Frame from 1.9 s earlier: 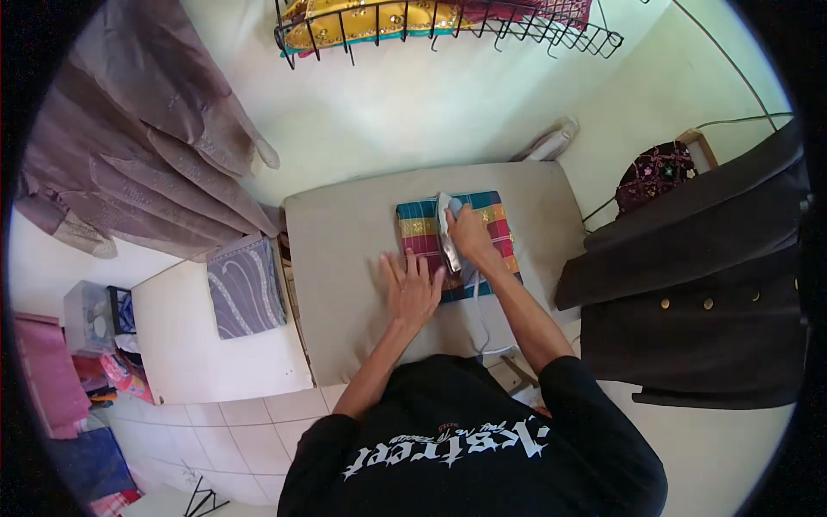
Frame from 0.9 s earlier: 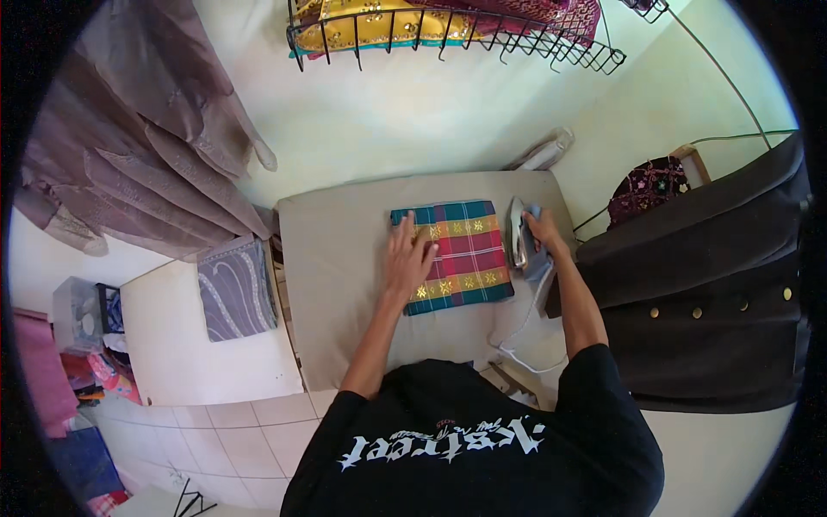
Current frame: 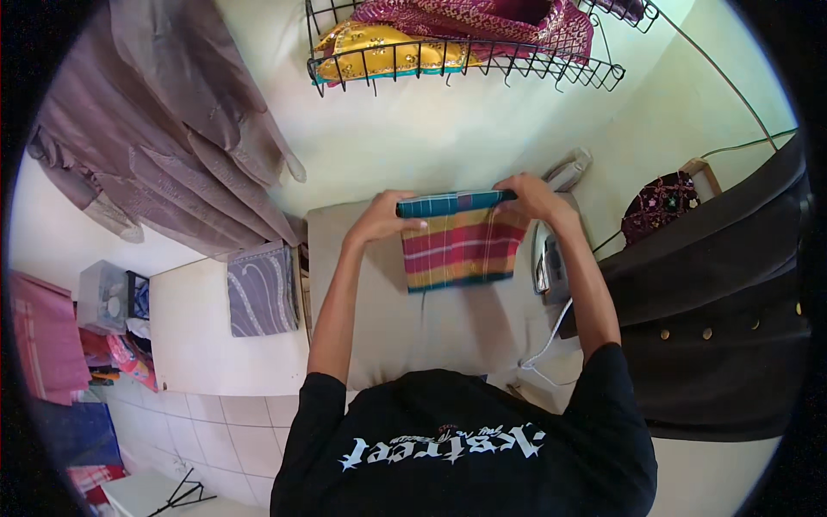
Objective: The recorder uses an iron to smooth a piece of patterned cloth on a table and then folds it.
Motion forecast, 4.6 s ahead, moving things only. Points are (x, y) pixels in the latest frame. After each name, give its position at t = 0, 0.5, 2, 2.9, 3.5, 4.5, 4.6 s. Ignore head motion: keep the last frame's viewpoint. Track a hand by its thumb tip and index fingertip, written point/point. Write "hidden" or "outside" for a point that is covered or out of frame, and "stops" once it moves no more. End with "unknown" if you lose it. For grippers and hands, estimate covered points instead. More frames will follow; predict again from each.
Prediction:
blue and white clothes iron: (548, 265) (548, 265) (405, 274) (411, 293) (420, 278) (450, 259) (445, 264)
red, gold and teal plaid cloth: (461, 240) (427, 269) stops
left hand: (425, 230)/(427, 208) (398, 332)/(406, 311) (370, 270)/(371, 267) (377, 274)/(372, 262) (415, 280)/(396, 255) stops
right hand: (502, 215)/(496, 197) (473, 323)/(464, 307) (396, 242)/(410, 254) (405, 276)/(421, 271) (413, 258)/(425, 262) (443, 239)/(459, 232) (440, 250)/(455, 249)

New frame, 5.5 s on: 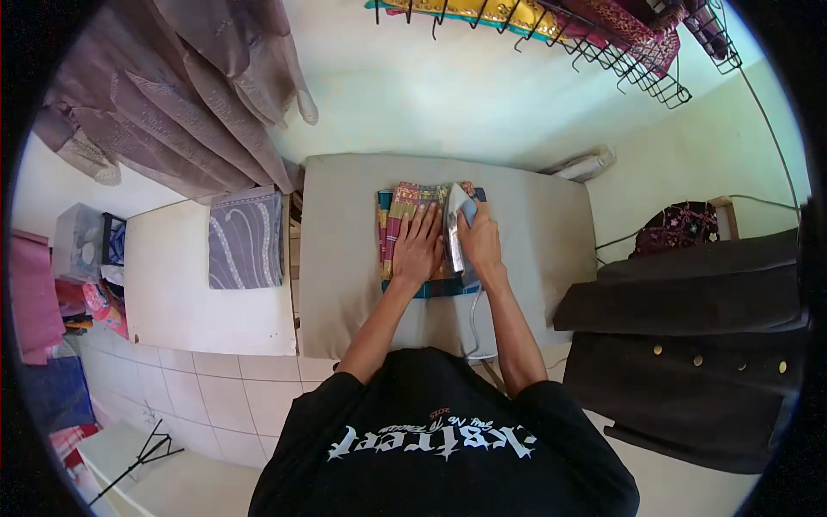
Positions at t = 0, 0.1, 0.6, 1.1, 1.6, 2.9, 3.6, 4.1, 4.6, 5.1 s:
blue and white clothes iron: (461, 230) (466, 238) (468, 233) (475, 219) (487, 265) (436, 282) (508, 264) (450, 242) (411, 225) (419, 245)
left hand: (441, 238)/(439, 211) (442, 239)/(440, 212) (443, 238)/(441, 211) (443, 237)/(439, 210) (422, 250)/(424, 226) (393, 260)/(396, 238) (395, 249)/(395, 227) (392, 233)/(389, 217) (385, 233)/(378, 217) (381, 235)/(377, 216)
right hand: (461, 214)/(475, 205) (467, 216)/(481, 211) (465, 213)/(478, 215) (475, 197)/(489, 206) (482, 257)/(492, 245) (420, 303)/(431, 281) (504, 255)/(521, 259) (459, 223)/(463, 234) (412, 203)/(424, 206) (418, 219)/(435, 218)

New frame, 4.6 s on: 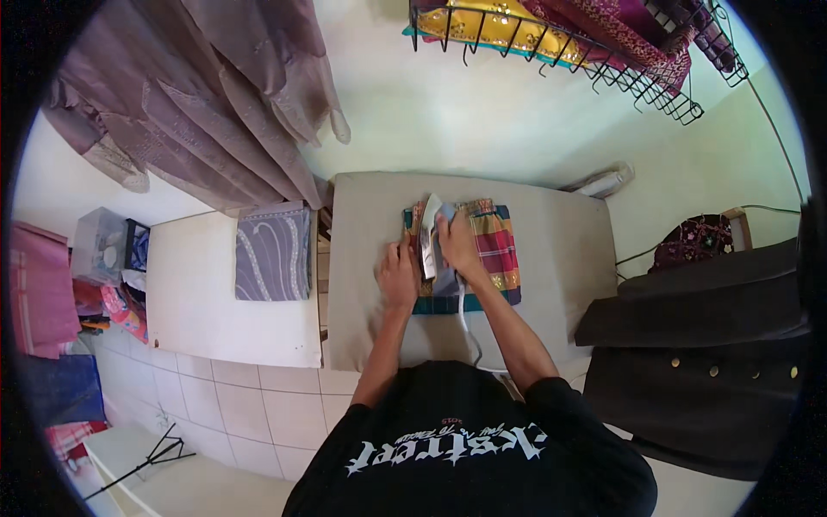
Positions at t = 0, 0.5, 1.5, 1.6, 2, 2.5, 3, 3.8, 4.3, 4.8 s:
blue and white clothes iron: (437, 243) (445, 263) (489, 254) (488, 248) (502, 239) (518, 284) (550, 280) (563, 289) stops
red, gold and teal plaid cloth: (468, 253) (468, 253) (468, 253) (468, 253) (468, 253) (468, 253) (463, 261) (464, 263) (449, 262) (287, 248)
left hand: (411, 250)/(405, 235) (408, 252)/(404, 234) (412, 262)/(421, 241) (413, 263)/(422, 242) (416, 260)/(424, 240) (412, 258)/(419, 239) (431, 245)/(404, 234) (423, 246)/(405, 236) (416, 243)/(400, 233) (264, 230)/(259, 222)
right hand: (438, 221)/(449, 224) (444, 236)/(460, 236) (492, 233)/(506, 234) (492, 230)/(505, 232) (508, 217)/(522, 223) (526, 261)/(537, 267) (556, 255)/(572, 239) (484, 250)/(498, 245) (486, 244)/(492, 233) (338, 227)/(349, 210)

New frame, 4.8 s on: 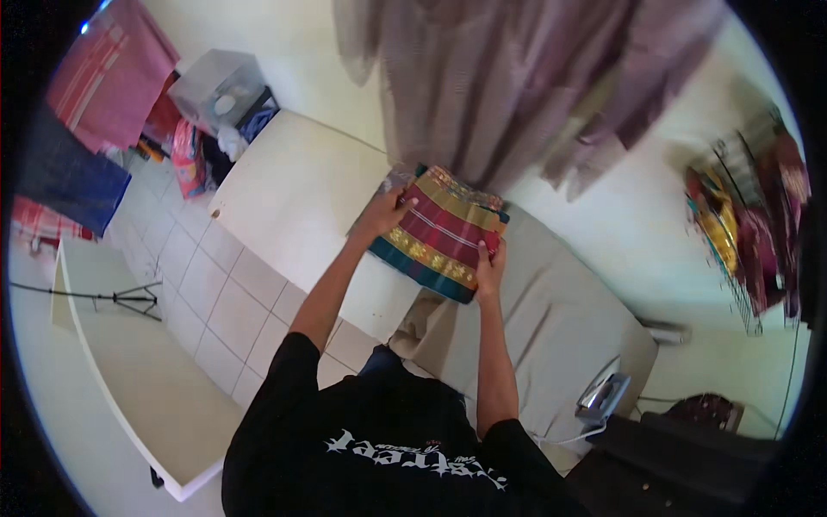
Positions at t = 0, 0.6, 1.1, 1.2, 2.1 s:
red, gold and teal plaid cloth: (439, 233) (402, 220) stops
left hand: (416, 199)/(410, 187) (383, 204)/(377, 184) (402, 215)/(404, 196) (425, 216)/(428, 200) (557, 488)/(559, 487)
right hand: (480, 241)/(493, 232) (438, 234)/(457, 221) (431, 231)/(446, 212) (452, 231)/(467, 215) (533, 510)/(538, 509)

